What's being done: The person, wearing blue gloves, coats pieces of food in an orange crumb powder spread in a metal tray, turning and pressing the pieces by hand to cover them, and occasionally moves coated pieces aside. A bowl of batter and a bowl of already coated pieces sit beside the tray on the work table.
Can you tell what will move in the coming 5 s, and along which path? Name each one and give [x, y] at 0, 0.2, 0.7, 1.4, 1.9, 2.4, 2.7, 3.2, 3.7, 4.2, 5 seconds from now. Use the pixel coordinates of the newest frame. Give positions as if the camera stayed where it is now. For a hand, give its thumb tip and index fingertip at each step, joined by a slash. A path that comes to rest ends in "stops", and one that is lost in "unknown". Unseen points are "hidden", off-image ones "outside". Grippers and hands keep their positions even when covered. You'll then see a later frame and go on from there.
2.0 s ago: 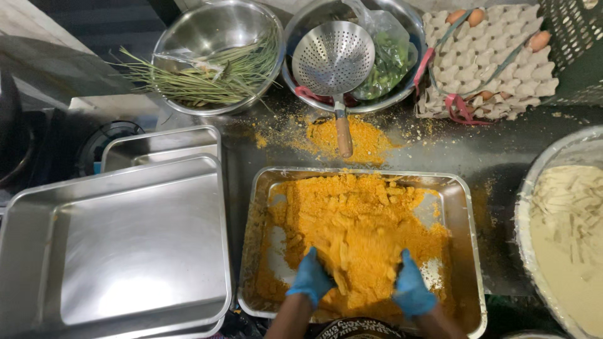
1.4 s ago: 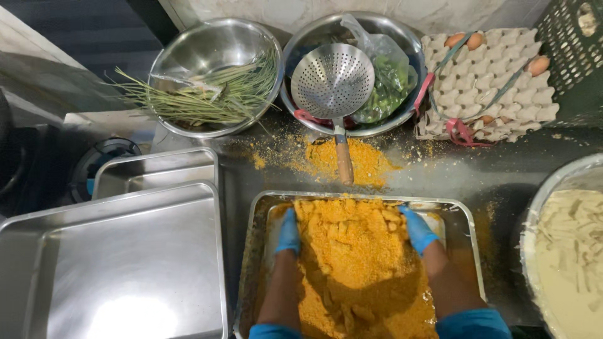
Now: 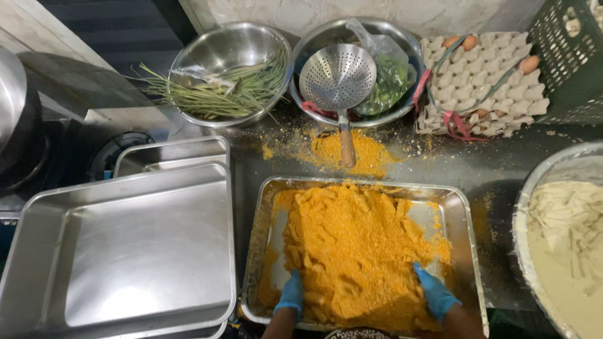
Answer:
heap of orange crumbs with food sticks: [356, 254] [356, 250] [358, 254] [360, 244] [359, 240] [358, 251] [357, 252] [356, 256] [359, 248] [355, 247] [354, 249]
left hand: [295, 260]/[310, 264] [318, 260]/[337, 263] [302, 267]/[297, 285] [312, 244]/[337, 252] [287, 192]/[285, 188] [317, 213]/[322, 218] [286, 209]/[292, 204] [300, 213]/[304, 215] [294, 230]/[294, 237] [294, 241]/[298, 244] [305, 261]/[325, 263]
right hand: [414, 258]/[405, 262] [396, 255]/[379, 256] [423, 276]/[422, 294] [405, 256]/[392, 261] [422, 191]/[414, 194] [395, 221]/[381, 219] [419, 227]/[418, 227] [417, 237]/[416, 241] [415, 232]/[402, 233] [388, 254]/[377, 256] [386, 262]/[367, 265]

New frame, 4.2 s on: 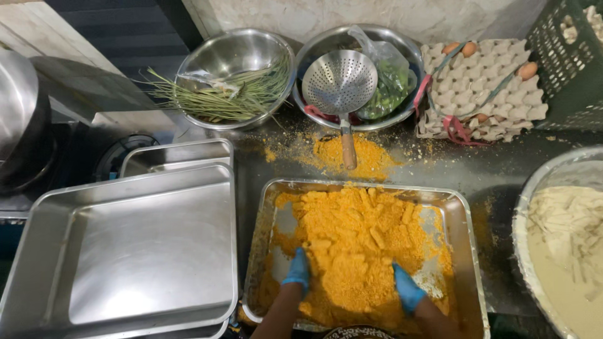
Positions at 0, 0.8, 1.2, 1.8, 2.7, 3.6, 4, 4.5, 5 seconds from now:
handful of crumb-coated sticks: hidden hidden hidden hidden hidden [421, 218] [429, 226] [424, 235] [434, 267]
handful of crumb-coated sticks: hidden hidden hidden hidden hidden [297, 232] [298, 238] [299, 247] [337, 265]
left hand: [296, 242]/[300, 245] [307, 263]/[327, 266] [325, 243]/[327, 243] [307, 246]/[304, 236] [336, 241]/[334, 222] [309, 228]/[309, 227] [326, 259]/[322, 244] [310, 248]/[311, 243] [340, 252]/[348, 251]
right hand: [389, 257]/[378, 259] [387, 264]/[368, 268] [407, 256]/[405, 253] [407, 212]/[416, 204] [403, 211]/[421, 197] [410, 203]/[412, 199] [417, 232]/[425, 213] [415, 243]/[422, 221] [453, 255]/[436, 241]

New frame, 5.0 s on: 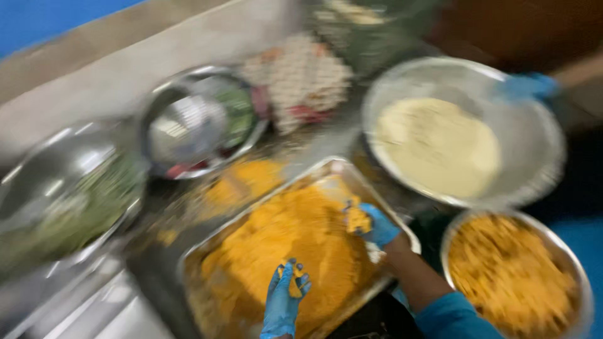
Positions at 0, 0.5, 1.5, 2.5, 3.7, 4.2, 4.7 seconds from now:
heap of orange crumbs with food sticks: [287, 250] [287, 250] [287, 250] [298, 244] [310, 257] [309, 250] [309, 250]
handful of crumb-coated sticks: [356, 219] [475, 298] hidden hidden hidden hidden hidden
handful of crumb-coated sticks: [293, 279] [440, 285] hidden hidden hidden hidden hidden
left hand: [287, 266]/[293, 260] [453, 271]/[450, 277] [253, 309]/[263, 304] [211, 249]/[204, 251] [267, 255]/[254, 248] [261, 262]/[253, 250] [242, 249]/[232, 240]
right hand: [360, 201]/[344, 201] [493, 282]/[475, 274] [375, 244]/[366, 232] [313, 182]/[309, 184] [330, 228]/[321, 210] [341, 221]/[333, 215] [339, 201]/[333, 195]

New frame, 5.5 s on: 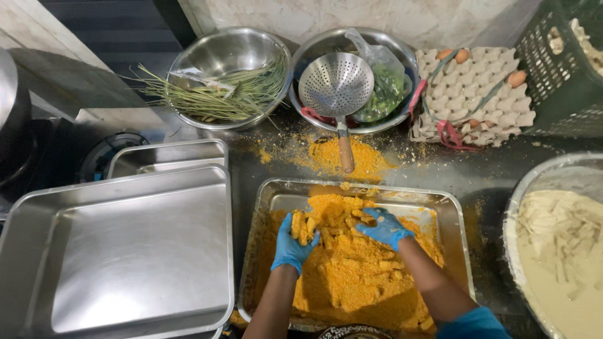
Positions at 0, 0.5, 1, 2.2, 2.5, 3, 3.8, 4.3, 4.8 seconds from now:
handful of crumb-coated sticks: [302, 227] [300, 232] [299, 232] [442, 313] outside outside hidden hidden hidden
left hand: [289, 215]/[301, 213] [286, 220]/[297, 218] [285, 220]/[296, 219] [432, 284]/[445, 297] outside outside [294, 225]/[288, 217] [319, 226]/[311, 214] [324, 219]/[319, 212]
right hand: [355, 227]/[364, 205] [348, 236]/[358, 207] [350, 239]/[352, 211] [471, 332]/[472, 314] outside outside [395, 245]/[398, 232] [354, 213]/[361, 192] [343, 205]/[350, 197]

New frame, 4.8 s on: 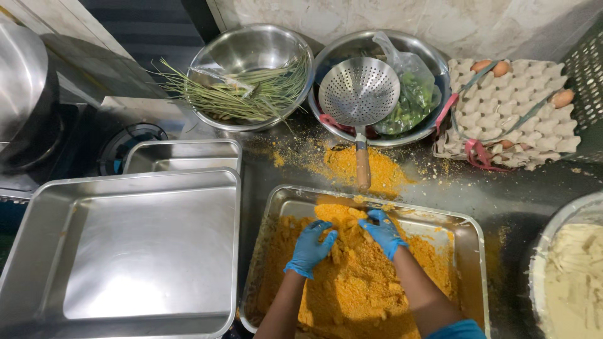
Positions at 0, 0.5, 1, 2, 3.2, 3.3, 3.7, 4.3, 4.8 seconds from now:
handful of crumb-coated sticks: [349, 239] [341, 235] [337, 234] [401, 252] outside outside hidden hidden hidden
left hand: [335, 234]/[331, 225] [324, 236]/[321, 228] [316, 238]/[313, 230] [344, 249]/[344, 240] outside outside outside [286, 259]/[278, 248] [295, 224]/[284, 210]
right hand: [357, 220]/[365, 211] [347, 223]/[354, 210] [347, 224]/[350, 207] [411, 251]/[418, 234] outside outside outside [430, 284]/[437, 270] [427, 271]/[444, 263]

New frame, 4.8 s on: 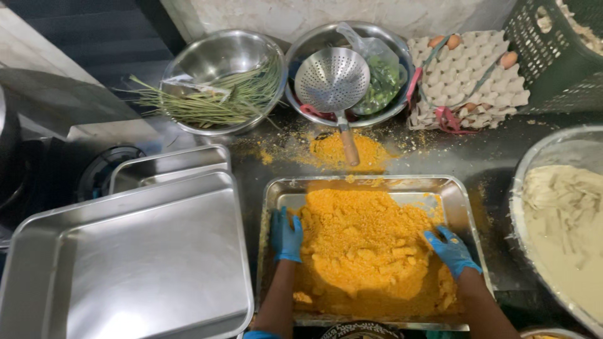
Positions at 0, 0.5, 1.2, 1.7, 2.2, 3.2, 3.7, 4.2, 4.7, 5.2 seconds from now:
handful of crumb-coated sticks: hidden hidden [330, 221] [332, 226] [332, 228] [432, 281] outside hidden hidden hidden
left hand: [296, 213]/[283, 202] [354, 214]/[344, 205] [333, 206]/[325, 202] [324, 214]/[338, 214] [323, 216]/[338, 216] [426, 254]/[440, 262] outside [449, 305]/[456, 311] [302, 259]/[314, 256] [318, 239]/[331, 242]
right hand: [422, 232]/[435, 222] [393, 229]/[390, 220] [411, 238]/[408, 218] [414, 227]/[411, 215] [408, 251]/[404, 230] [432, 296]/[440, 272] outside outside/[494, 326] [385, 262]/[390, 233] [388, 279]/[397, 237]

